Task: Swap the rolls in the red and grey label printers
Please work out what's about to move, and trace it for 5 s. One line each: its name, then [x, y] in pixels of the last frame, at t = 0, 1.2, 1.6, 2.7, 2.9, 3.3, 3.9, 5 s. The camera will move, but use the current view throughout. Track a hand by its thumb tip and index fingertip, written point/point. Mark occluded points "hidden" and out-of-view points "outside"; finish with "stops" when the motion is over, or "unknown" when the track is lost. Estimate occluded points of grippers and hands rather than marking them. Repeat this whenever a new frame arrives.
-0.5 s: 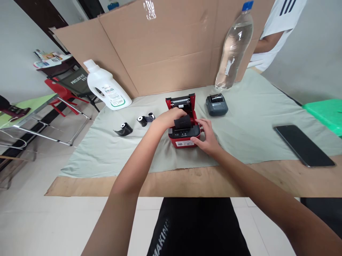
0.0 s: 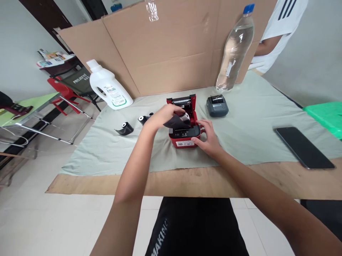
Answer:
matte black paper roll: [178, 119] [125, 127] [131, 126] [131, 130] [133, 128] [129, 128] [132, 130] [134, 131]
left hand: [181, 119]/[182, 113] [132, 121]/[127, 123] [127, 122]/[126, 123] [131, 119]/[133, 124] [134, 122]/[134, 122] [136, 124]/[130, 127] [140, 126]/[131, 129] [117, 125]/[121, 121]

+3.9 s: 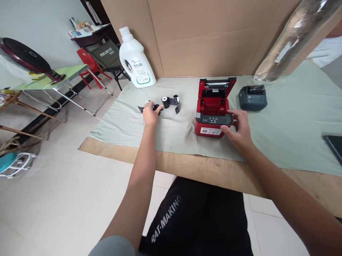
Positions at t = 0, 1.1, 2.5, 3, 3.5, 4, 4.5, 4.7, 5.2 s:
red label printer: [213, 112] [214, 112] [222, 115] [222, 115] [222, 115] [222, 115] [221, 105] [219, 107] [219, 110]
glossy black paper roll: [145, 106] [148, 106] [206, 97] [208, 101] [212, 109] [211, 113] [214, 114] [214, 114] hidden
left hand: [163, 107]/[155, 108] [142, 102]/[146, 99] [204, 101]/[194, 92] [210, 116]/[203, 102] [214, 124]/[214, 124] [214, 124]/[217, 123] [210, 122]/[216, 123] [208, 122]/[215, 122] [207, 117]/[212, 118]
right hand: [219, 126]/[225, 112] [220, 125]/[226, 112] [204, 109]/[195, 95] [216, 103]/[211, 95] [222, 109]/[214, 110] [216, 112]/[211, 112] [229, 83]/[226, 87] [224, 83]/[221, 79] [221, 110]/[217, 110]

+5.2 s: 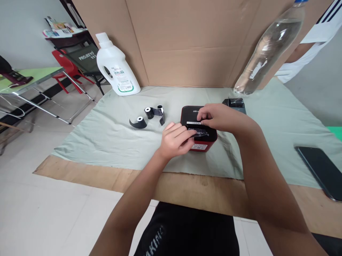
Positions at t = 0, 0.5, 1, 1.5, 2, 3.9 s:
red label printer: [199, 130] [197, 130] [198, 129] [197, 129] [198, 131] [199, 97]
left hand: [189, 133]/[195, 134] [185, 124]/[190, 120] [184, 127]/[186, 109] [188, 125]/[188, 117] [191, 128]/[196, 127] [187, 99]/[187, 95]
right hand: [204, 124]/[200, 124] [202, 126]/[201, 113] [202, 128]/[200, 109] [203, 121]/[203, 106] [204, 120]/[203, 108] [206, 109]/[213, 97]

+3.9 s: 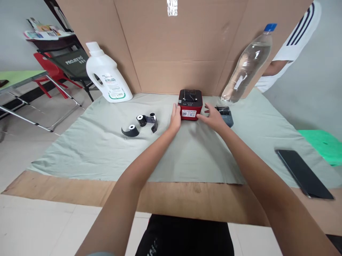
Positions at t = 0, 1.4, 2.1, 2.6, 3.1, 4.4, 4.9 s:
grey label printer: [226, 117] [226, 117] [226, 117] [226, 117] [226, 117] [189, 149] [192, 152]
left hand: [179, 106]/[179, 103] [180, 151]/[182, 139] [181, 151]/[183, 139] [181, 152]/[184, 139] [179, 144]/[181, 133] [184, 145]/[188, 138] [179, 146]/[188, 142]
right hand: [197, 116]/[203, 105] [286, 159]/[314, 159] [303, 177]/[309, 161] [285, 167]/[303, 158] unknown

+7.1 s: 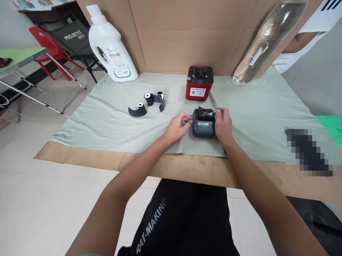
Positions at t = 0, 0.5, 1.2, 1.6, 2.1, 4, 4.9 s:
thin black paper roll: hidden hidden hidden hidden hidden [205, 122] [203, 107]
left hand: [188, 123]/[190, 120] [188, 123]/[189, 120] [187, 124]/[188, 120] [187, 125]/[190, 122] [186, 130]/[192, 127] [194, 137]/[205, 124] [188, 118]/[187, 108]
right hand: [218, 109]/[216, 110] [217, 109]/[216, 110] [217, 108]/[216, 110] [218, 108]/[216, 110] [219, 108]/[217, 110] [215, 107]/[205, 104] [208, 111]/[204, 106]

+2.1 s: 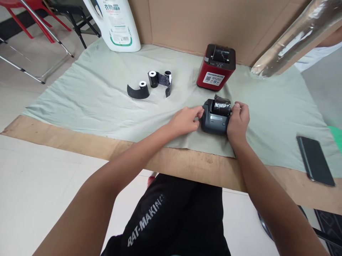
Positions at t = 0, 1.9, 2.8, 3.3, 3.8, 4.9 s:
grey label printer: [215, 117] [223, 111] [223, 117] stops
thin black paper roll: hidden [219, 116] [220, 98] [202, 96] [197, 94] [153, 92]
left hand: [194, 123]/[201, 120] [204, 132]/[218, 118] [203, 109]/[202, 95] [200, 97]/[197, 90] [198, 96]/[194, 88] [197, 111]/[195, 104]
right hand: [238, 102]/[232, 104] [236, 100]/[221, 95] [227, 103]/[222, 97] [202, 97]/[202, 94] [198, 93]/[197, 88] [151, 95]/[152, 88]

